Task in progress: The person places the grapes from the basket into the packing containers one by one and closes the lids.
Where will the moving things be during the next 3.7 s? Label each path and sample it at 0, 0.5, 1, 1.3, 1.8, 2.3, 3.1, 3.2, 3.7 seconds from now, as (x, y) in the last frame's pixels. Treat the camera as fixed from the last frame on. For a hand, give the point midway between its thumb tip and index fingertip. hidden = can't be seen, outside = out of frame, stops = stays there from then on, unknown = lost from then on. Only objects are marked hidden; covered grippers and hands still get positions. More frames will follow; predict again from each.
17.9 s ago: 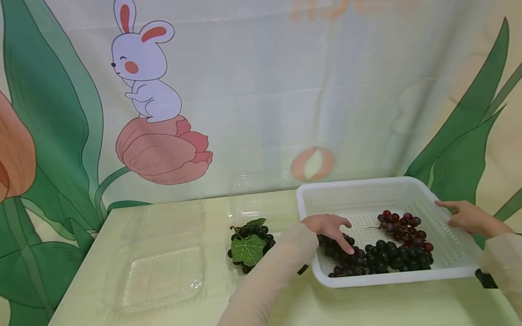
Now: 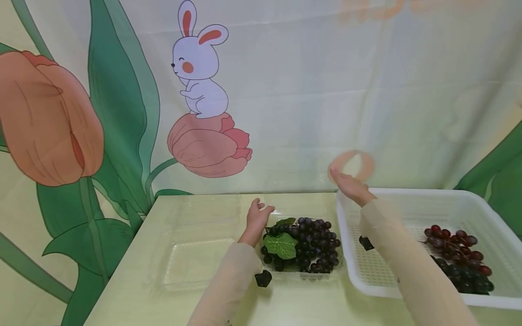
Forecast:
clear plastic clamshell container: (301, 234) (301, 233) (301, 231) (300, 229) (300, 225) (299, 222) (299, 223) stops
right hand: (319, 169) (309, 178) (307, 185) (308, 183) (312, 178) (312, 174) (317, 173) (317, 173) (320, 181)

